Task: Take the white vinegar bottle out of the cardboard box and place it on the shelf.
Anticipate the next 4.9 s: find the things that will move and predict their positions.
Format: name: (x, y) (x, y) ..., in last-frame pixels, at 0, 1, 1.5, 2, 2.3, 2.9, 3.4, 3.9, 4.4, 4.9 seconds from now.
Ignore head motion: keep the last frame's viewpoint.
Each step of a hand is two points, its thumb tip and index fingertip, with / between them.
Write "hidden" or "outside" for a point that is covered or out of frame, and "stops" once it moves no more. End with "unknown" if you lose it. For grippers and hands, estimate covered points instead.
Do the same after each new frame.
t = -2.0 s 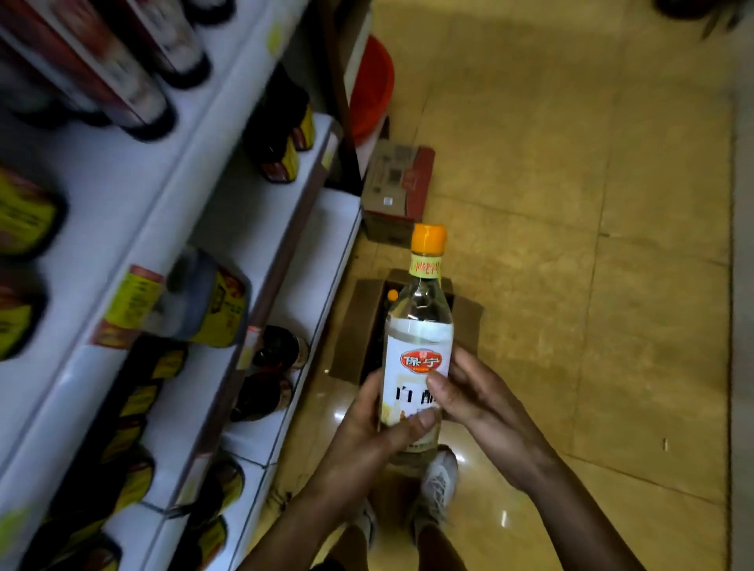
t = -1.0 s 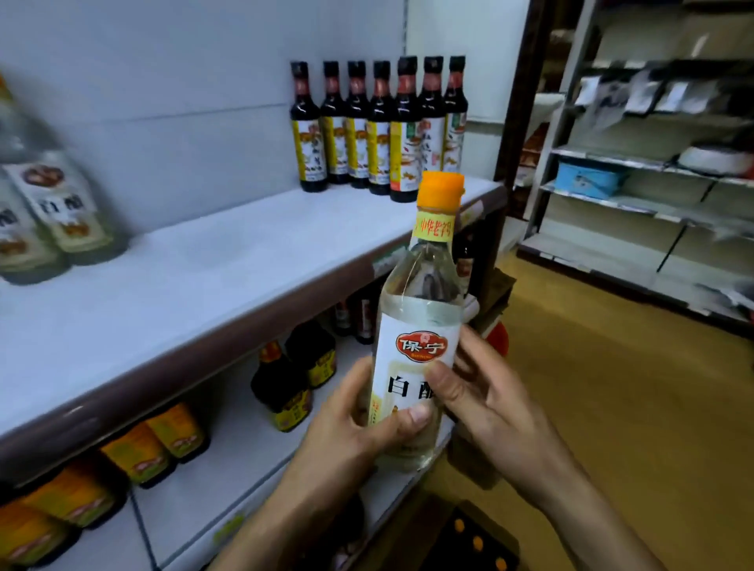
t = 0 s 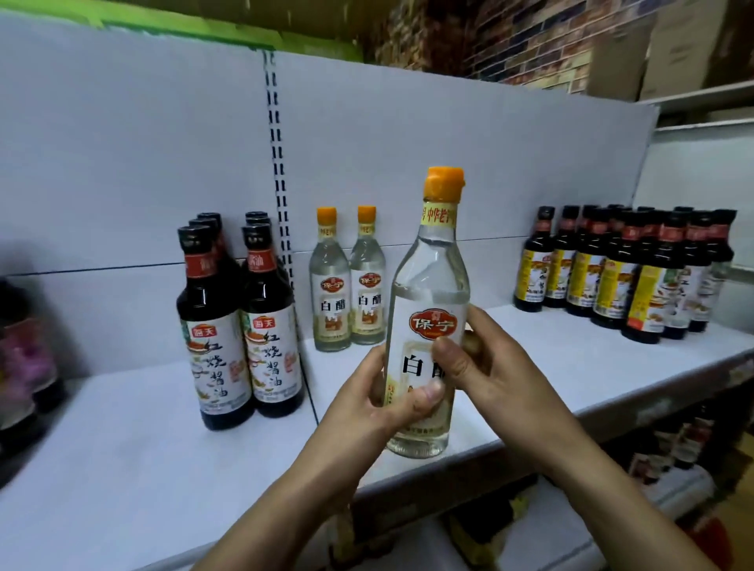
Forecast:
white vinegar bottle with orange cap: (426, 324) (378, 314) (353, 301) (342, 295) stops
left hand: (438, 388)/(426, 346) (388, 368)/(379, 334) (368, 341)/(333, 309) (361, 342)/(314, 301) (350, 344)/(309, 306) (350, 345)/(310, 307) (354, 352)/(308, 308) (362, 346)/(309, 313) (390, 353)/(380, 326) (533, 423)/(541, 371)
right hand: (437, 340)/(427, 302) (378, 341)/(374, 299) (355, 333)/(354, 307) (342, 335)/(351, 316) (344, 339)/(351, 316) (345, 340)/(352, 322) (347, 343)/(350, 320) (358, 348)/(355, 319) (393, 358)/(390, 323) (545, 410)/(536, 374)

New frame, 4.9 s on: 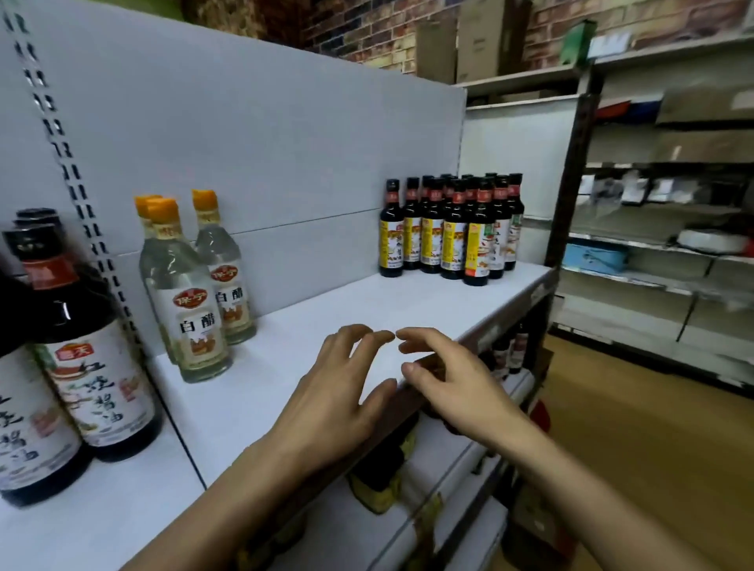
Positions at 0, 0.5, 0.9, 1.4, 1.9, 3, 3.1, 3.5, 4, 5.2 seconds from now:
left hand: (396, 376)/(397, 329) (589, 460)/(581, 411) (688, 560)/(676, 507) outside outside outside outside outside outside outside
right hand: (406, 362)/(395, 333) (588, 440)/(574, 407) (687, 520)/(663, 492) outside outside outside outside outside outside outside

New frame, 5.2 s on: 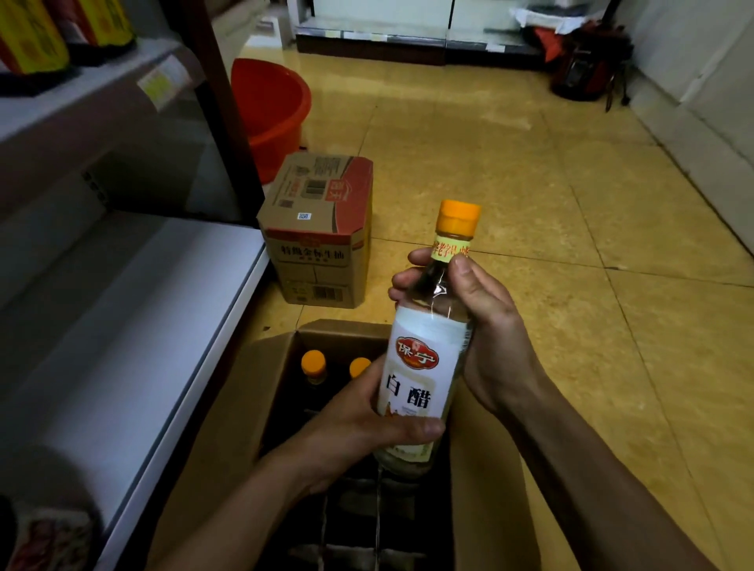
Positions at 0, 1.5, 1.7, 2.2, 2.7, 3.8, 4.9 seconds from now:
white vinegar bottle with orange cap: (426, 347) (422, 357) (409, 395) (425, 508) hidden hidden hidden
left hand: (440, 430)/(428, 359) (440, 404)/(409, 354) (434, 455)/(406, 407) outside/(401, 531) unknown
right hand: (456, 259)/(415, 262) (423, 370)/(408, 350) (420, 414)/(397, 393) (455, 558)/(412, 521) unknown

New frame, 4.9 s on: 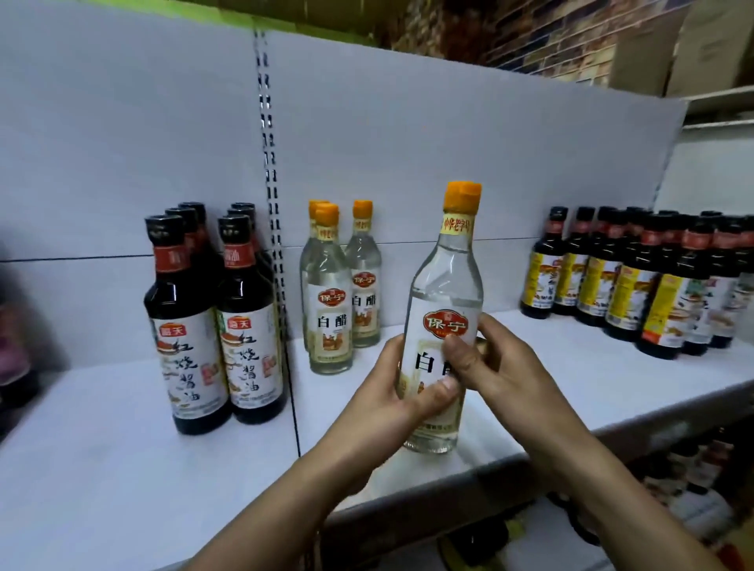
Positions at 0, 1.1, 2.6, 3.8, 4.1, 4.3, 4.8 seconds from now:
white vinegar bottle with orange cap: (442, 325) (396, 301) (373, 291) stops
left hand: (448, 381)/(438, 337) (407, 341)/(388, 311) (353, 320)/(318, 297) (351, 319)/(312, 283) (392, 320)/(383, 334) (410, 331)/(405, 335) (496, 387)/(499, 349)
right hand: (447, 338)/(436, 321) (390, 317)/(398, 296) (373, 330)/(373, 307) (378, 331)/(379, 299) (398, 308)/(405, 304) (407, 309)/(411, 309) (500, 368)/(495, 349)

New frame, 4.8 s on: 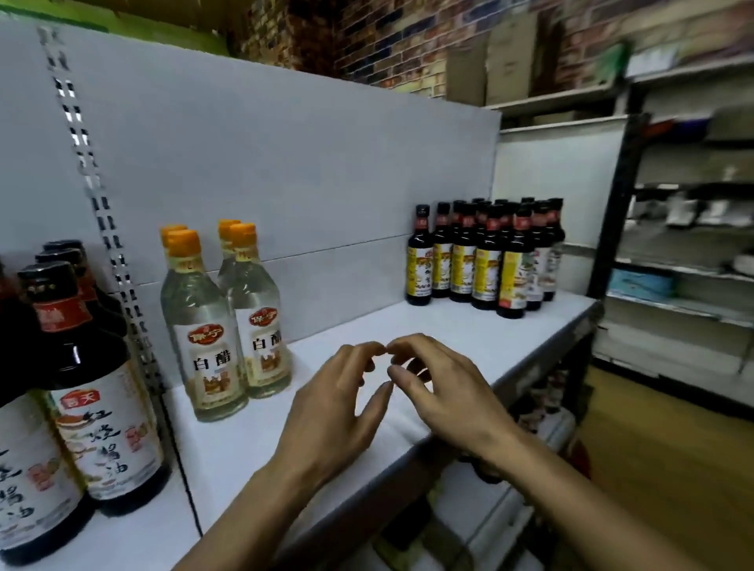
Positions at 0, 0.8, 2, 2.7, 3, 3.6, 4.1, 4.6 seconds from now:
left hand: (391, 385)/(388, 349) (652, 535)/(648, 473) outside outside outside outside outside outside
right hand: (392, 366)/(385, 348) (644, 489)/(627, 466) outside outside outside outside outside outside

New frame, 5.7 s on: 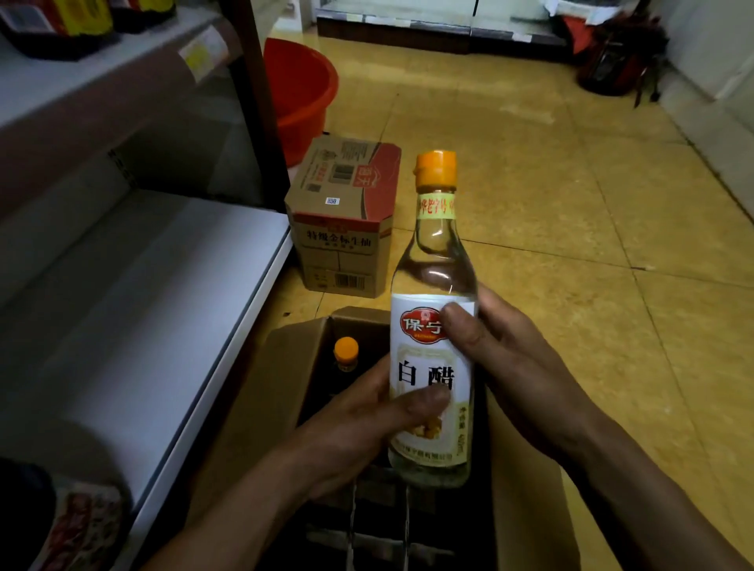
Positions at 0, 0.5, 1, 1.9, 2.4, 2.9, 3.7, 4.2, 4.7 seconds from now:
white vinegar bottle with orange cap: (432, 327) (435, 331) (423, 324) (472, 436) hidden hidden hidden hidden hidden
left hand: (451, 403)/(454, 351) (445, 410)/(435, 344) (447, 403)/(436, 347) outside/(468, 498) unknown
right hand: (445, 314)/(423, 285) (449, 341)/(423, 308) (434, 330)/(415, 315) (491, 487)/(445, 453) unknown

